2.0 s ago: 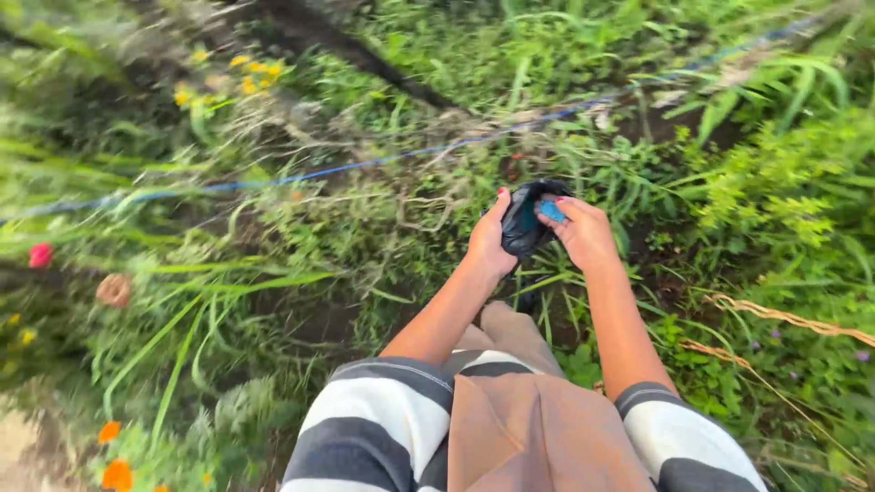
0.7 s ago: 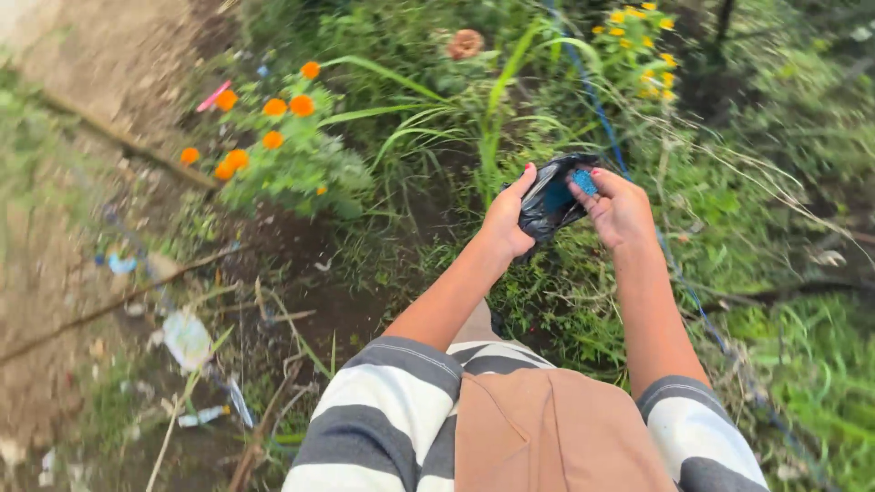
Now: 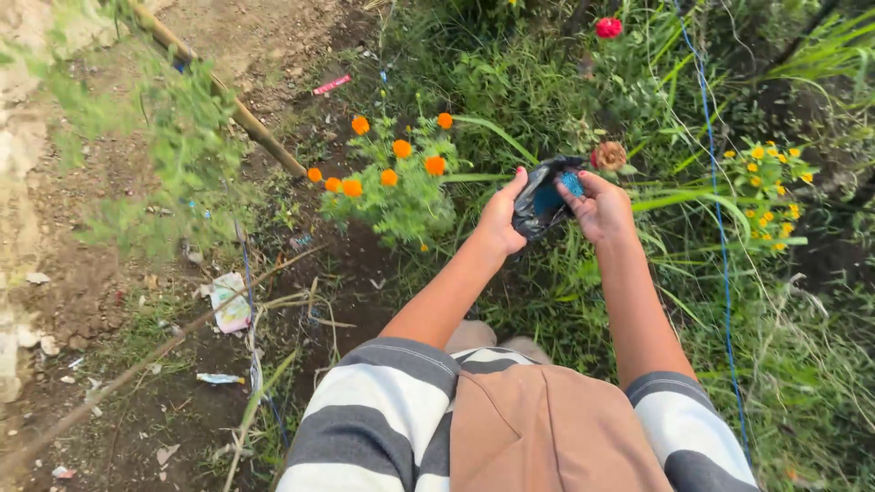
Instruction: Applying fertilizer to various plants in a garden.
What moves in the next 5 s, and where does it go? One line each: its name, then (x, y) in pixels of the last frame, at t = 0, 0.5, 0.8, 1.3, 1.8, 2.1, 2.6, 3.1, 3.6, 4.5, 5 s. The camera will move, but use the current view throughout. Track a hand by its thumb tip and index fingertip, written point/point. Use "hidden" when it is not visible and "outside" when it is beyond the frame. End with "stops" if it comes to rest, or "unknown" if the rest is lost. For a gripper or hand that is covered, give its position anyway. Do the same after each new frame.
black plastic fertilizer bag: (544, 197) (512, 95) (497, 35) outside outside outside outside outside outside outside outside
handful of blue fertilizer granules: (570, 183) (537, 87) (523, 27) outside outside outside outside outside outside outside outside
left hand: (521, 170)/(539, 179) (488, 69)/(510, 75) (471, 12)/(493, 14) outside outside outside outside outside outside outside outside
right hand: (585, 175)/(577, 173) (549, 74)/(541, 72) (534, 9)/(525, 10) outside outside outside outside outside outside outside outside

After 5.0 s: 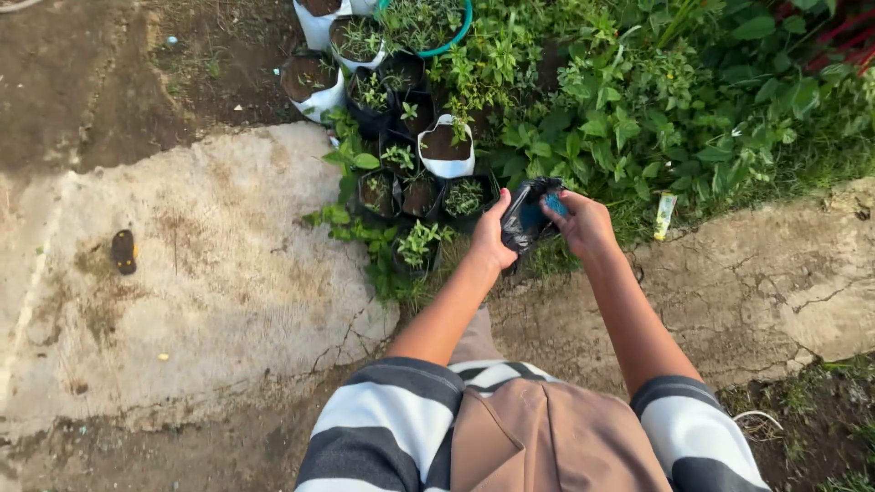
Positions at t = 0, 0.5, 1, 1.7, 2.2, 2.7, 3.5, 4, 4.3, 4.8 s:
black plastic fertilizer bag: (529, 215) (513, 146) (506, 124) (505, 110) (497, 121) (490, 119) (499, 113) (531, 99) (542, 97) (551, 78)
handful of blue fertilizer granules: (555, 206) (532, 142) (522, 115) (523, 87) hidden hidden (523, 110) hidden hidden hidden
left hand: (504, 192)/(523, 199) (492, 128)/(509, 131) (486, 116)/(501, 117) (487, 110)/(497, 111) (479, 125)/(490, 125) (471, 125)/(481, 123) (481, 114)/(490, 113) (514, 97)/(525, 98) (526, 92)/(538, 95) (531, 76)/(541, 76)
right hand: (565, 195)/(557, 194) (542, 132)/(537, 131) (529, 107)/(518, 109) (526, 78)/(517, 81) (509, 116)/(501, 119) (497, 121)/(488, 125) (525, 106)/(518, 105) (529, 111)/(529, 109) (537, 115)/(537, 113) (566, 54)/(563, 51)

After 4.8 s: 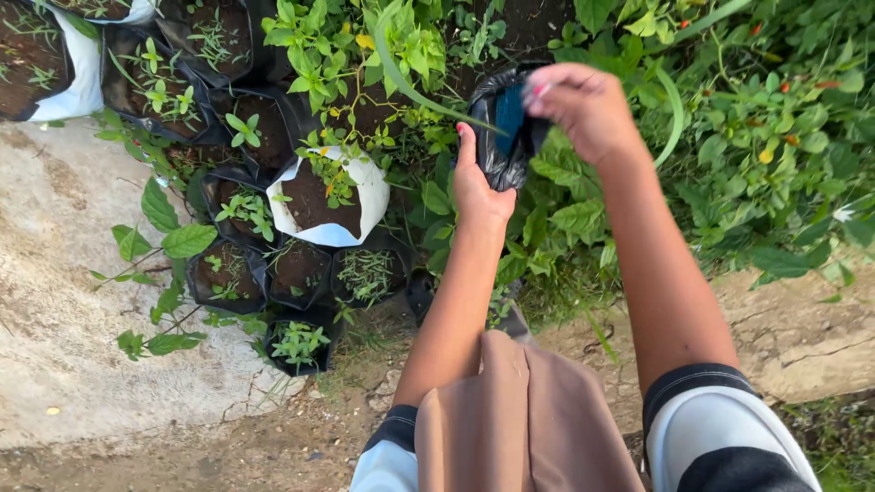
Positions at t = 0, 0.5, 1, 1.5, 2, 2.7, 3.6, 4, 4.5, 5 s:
black plastic fertilizer bag: (506, 127) (507, 117) (535, 131) (572, 195) (610, 235) (764, 202) outside outside outside outside
handful of blue fertilizer granules: hidden (572, 18) hidden hidden hidden (828, 184) outside outside outside outside
left hand: (460, 125)/(487, 113) (461, 121)/(487, 112) (488, 134)/(515, 123) (533, 181)/(560, 174) (572, 212)/(604, 209) (724, 184)/(755, 183) (870, 217)/outside outside outside outside
right hand: (541, 92)/(535, 80) (608, 37)/(599, 20) (536, 150)/(524, 133) (565, 191)/(562, 183) (603, 230)/(598, 217) (820, 186)/(817, 170) outside outside outside outside

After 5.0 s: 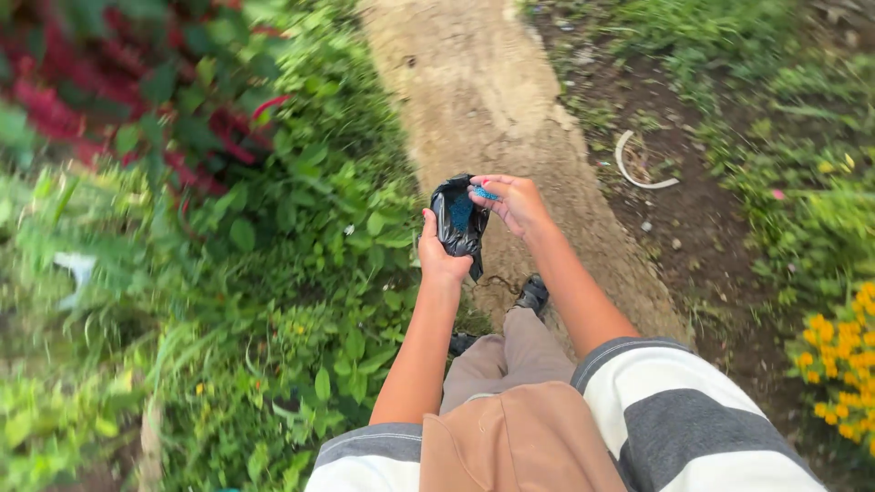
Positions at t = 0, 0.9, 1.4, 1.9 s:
black plastic fertilizer bag: (459, 219) (695, 147) (773, 125) (810, 117)
handful of blue fertilizer granules: (483, 193) (739, 145) (807, 132) (822, 133)
left hand: (425, 208)/(447, 202) (675, 115)/(696, 126) (767, 88)/(787, 105) (809, 81)/(824, 99)
right hand: (486, 184)/(476, 182) (752, 135)/(739, 129) (824, 127)/(816, 119) (839, 130)/(833, 122)

